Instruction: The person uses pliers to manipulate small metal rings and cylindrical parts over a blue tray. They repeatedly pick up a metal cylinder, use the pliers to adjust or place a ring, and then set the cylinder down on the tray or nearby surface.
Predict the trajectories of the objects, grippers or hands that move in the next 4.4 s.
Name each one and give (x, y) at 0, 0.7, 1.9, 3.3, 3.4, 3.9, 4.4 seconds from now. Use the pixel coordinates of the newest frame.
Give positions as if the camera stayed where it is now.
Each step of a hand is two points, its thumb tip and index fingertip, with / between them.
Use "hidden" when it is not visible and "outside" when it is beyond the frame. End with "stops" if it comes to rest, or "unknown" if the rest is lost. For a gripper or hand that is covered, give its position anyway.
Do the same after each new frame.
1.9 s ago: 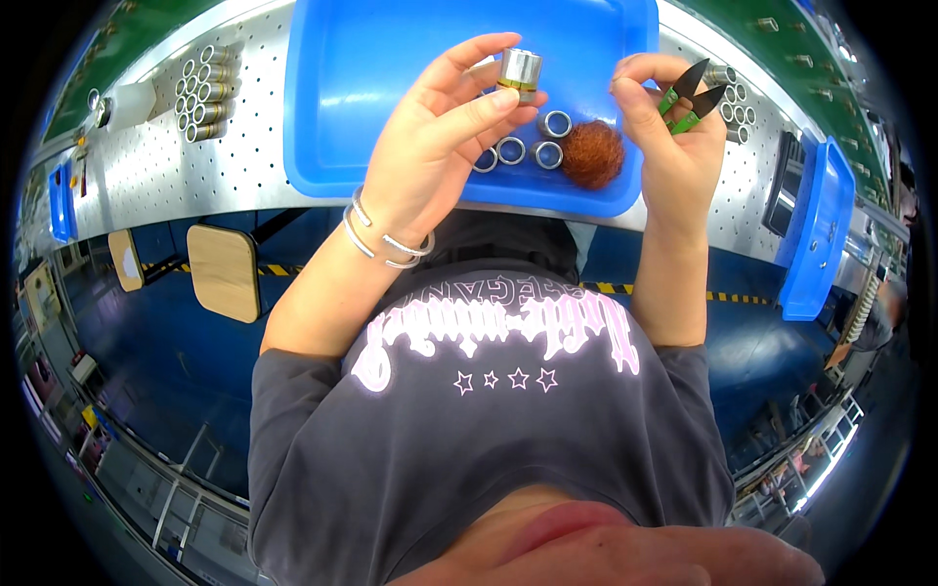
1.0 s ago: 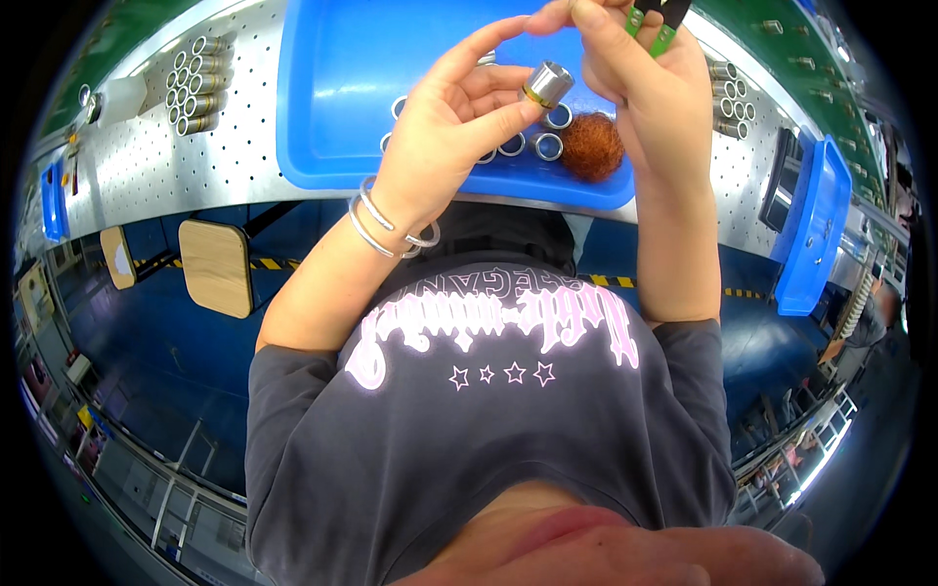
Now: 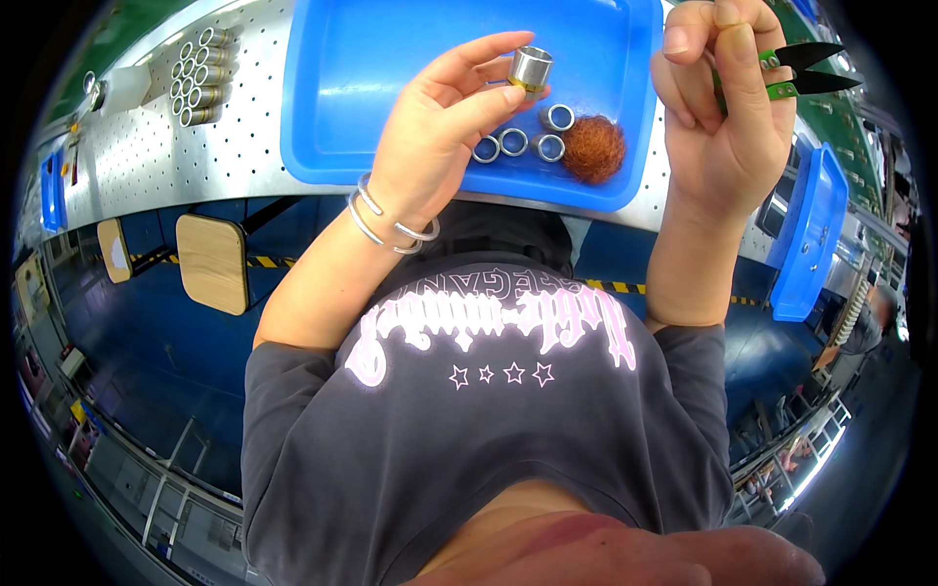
green-handled snips: (780, 73) (583, 88) (616, 71) (609, 85) (620, 80) (610, 89) (646, 71)
metal cylinder with yellow band: (529, 70) (499, 51) (539, 83) (518, 54) (522, 58) (522, 63) (527, 72)
left hand: (518, 90)/(523, 41) (493, 67)/(486, 22) (525, 101)/(534, 52) (499, 64)/(498, 24) (504, 65)/(505, 25) (520, 81)/(526, 36) (518, 79)/(535, 40)
right hand: (740, 35)/(721, 17) (546, 96)/(555, 58) (568, 79)/(562, 66) (561, 82)/(569, 64) (570, 76)/(576, 57) (574, 72)/(576, 58) (604, 59)/(612, 41)

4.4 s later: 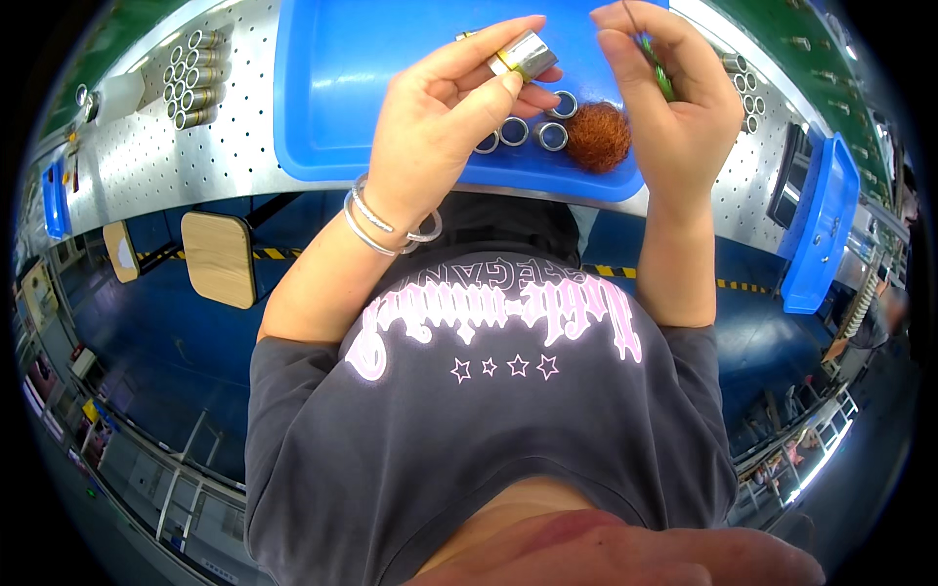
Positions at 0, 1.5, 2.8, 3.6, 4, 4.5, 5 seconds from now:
green-handled snips: (651, 56) (608, 56) (749, 51) (648, 57) (650, 80) (619, 65) (562, 141)
metal cylinder with yellow band: hidden hidden hidden (587, 68) (536, 58) (545, 68) (535, 45)
left hand: (512, 67)/(531, 24) (541, 108)/(546, 28) (551, 118)/(562, 85) (571, 100)/(573, 37) (539, 85)/(537, 30) (544, 91)/(544, 29) (509, 60)/(524, 18)
right hand: (605, 43)/(613, 24) (561, 60)/(553, 48) (739, 45)/(751, 50) (607, 55)/(596, 48) (594, 76)/(591, 41) (568, 74)/(565, 61) (551, 116)/(528, 86)

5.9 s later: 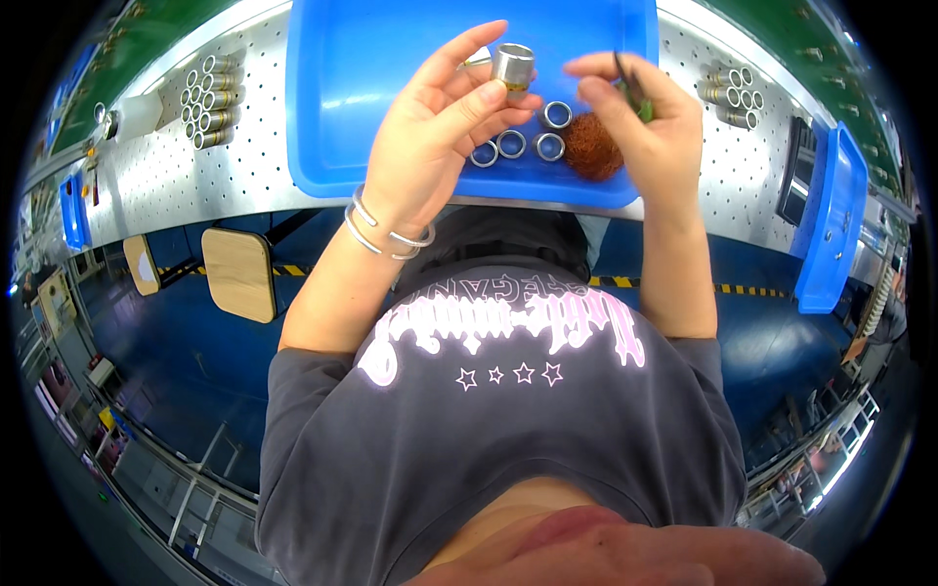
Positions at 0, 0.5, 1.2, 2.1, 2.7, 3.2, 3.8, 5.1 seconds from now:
green-handled snips: (633, 91) (644, 56) (628, 65) (638, 32) (744, 28) (756, 33) (577, 86) (556, 87)
metal cylinder with yellow band: (511, 69) (520, 76) (530, 76) (549, 105) (522, 78) (525, 88) (490, 56) (493, 65)
left hand: (500, 84)/(500, 33) (509, 92)/(519, 45) (516, 92)/(525, 44) (537, 121)/(544, 60) (506, 100)/(514, 47) (520, 108)/(523, 59) (477, 72)/(475, 30) (473, 76)/(480, 39)
right hand: (580, 83)/(571, 70) (586, 64)/(581, 60) (566, 69)/(561, 49) (572, 20)/(578, 10) outside outside (545, 91)/(546, 65) (523, 89)/(533, 66)

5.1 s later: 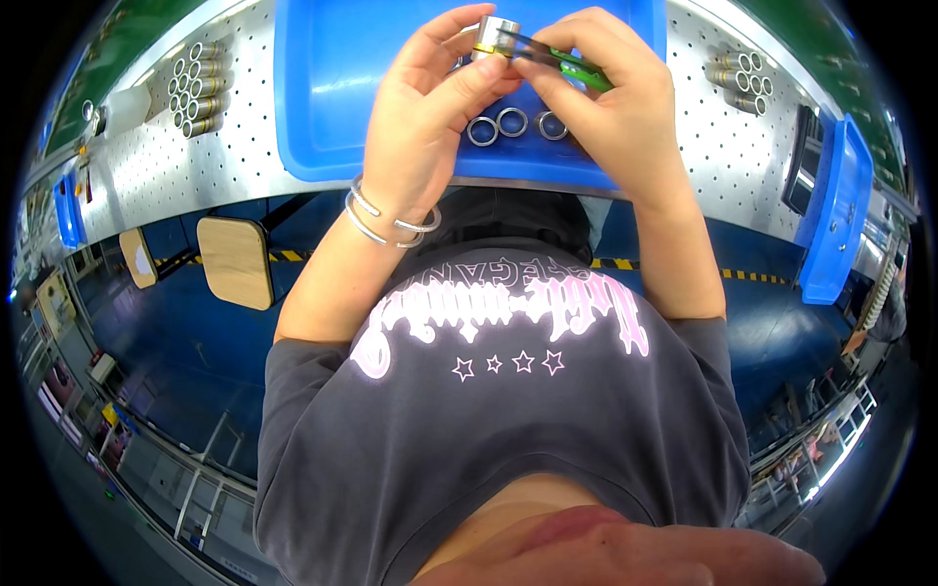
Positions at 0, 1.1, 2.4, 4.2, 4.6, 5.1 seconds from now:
green-handled snips: (563, 63) (588, 54) (598, 71) (595, 38) (692, 40) (744, 50)
metal cylinder with yellow band: (495, 40) (506, 53) (500, 38) (524, 54) hidden hidden
left hand: (474, 50)/(481, 14) (502, 67)/(522, 43) (508, 60)/(498, 11) (520, 75)/(511, 13) (529, 88)/(551, 53) (551, 99)/(573, 73)
right hand: (527, 64)/(538, 41) (554, 61)/(553, 32) (569, 65)/(569, 46) (569, 38)/(557, 22) outside (736, 50)/(748, 54)

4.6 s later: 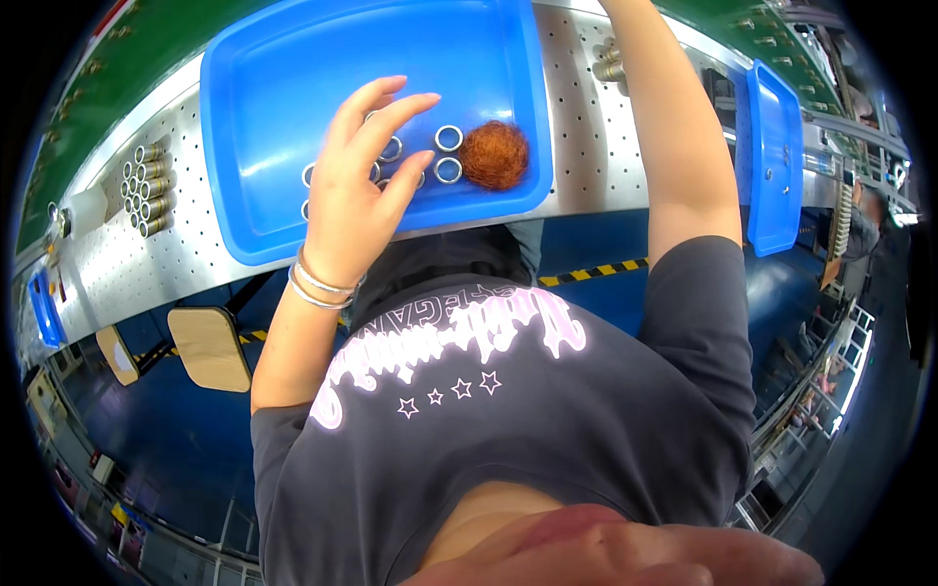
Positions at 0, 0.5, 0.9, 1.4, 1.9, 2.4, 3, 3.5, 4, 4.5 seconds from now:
green-handled snips: (559, 49) (625, 37) (484, 72) (493, 82) (496, 95) (512, 86) (493, 56) (527, 27) (598, 13) (529, 6)
metal cylinder with yellow band: hidden hidden (435, 115) (385, 111) (389, 104) (426, 125) (413, 111) (445, 143) (397, 111) (396, 115)
left hand: (414, 145)/(426, 108) (435, 149)/(448, 121) (428, 141)/(424, 85) (369, 131)/(378, 85) (381, 124)/(382, 79) (420, 145)/(400, 79) (398, 134)/(403, 84) (433, 165)/(413, 84) (384, 131)/(384, 84) (392, 132)/(393, 84)
right hand: outside (616, 40)/(630, 39) (457, 90)/(456, 89) (425, 105)/(423, 101) (440, 109)/(432, 107) (456, 110)/(451, 89) (433, 82)/(431, 94) (473, 22)/(459, 35) (552, 3)/(512, 17) outside

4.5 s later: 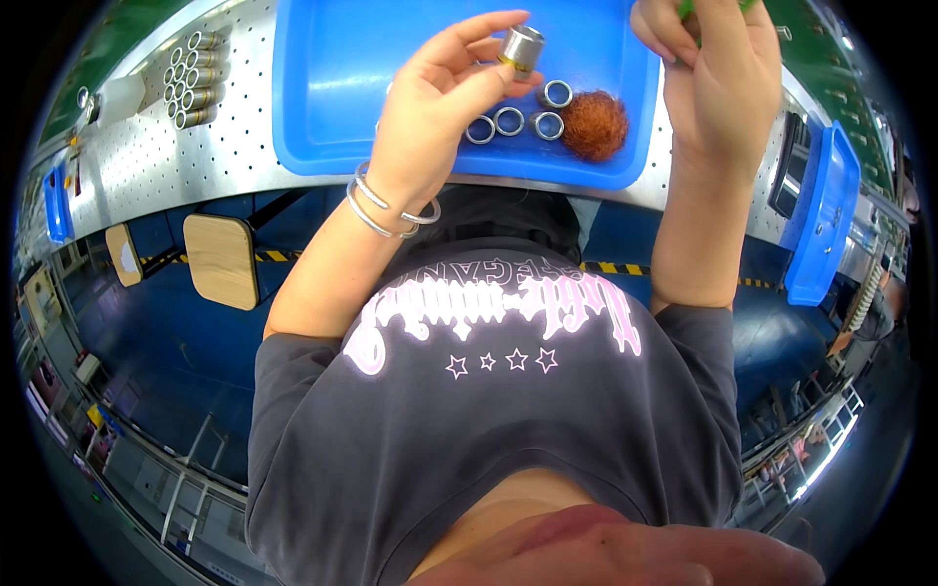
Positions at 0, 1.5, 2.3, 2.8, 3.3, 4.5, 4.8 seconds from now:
green-handled snips: (715, 6) (551, 57) (585, 57) (630, 59) (647, 55) (596, 54) hidden
metal cylinder with yellow band: (520, 51) (494, 28) (506, 43) (515, 52) (510, 45) (537, 64) hidden
left hand: (513, 67)/(522, 21) (479, 46)/(478, 3) (504, 66)/(506, 25) (502, 65)/(518, 28) (498, 59)/(511, 17) (536, 100)/(523, 21) (549, 101)/(559, 47)
right hand: outside (526, 58)/(539, 34) (558, 58)/(558, 36) (583, 54)/(590, 33) (591, 34)/(600, 15) (550, 66)/(552, 53) outside

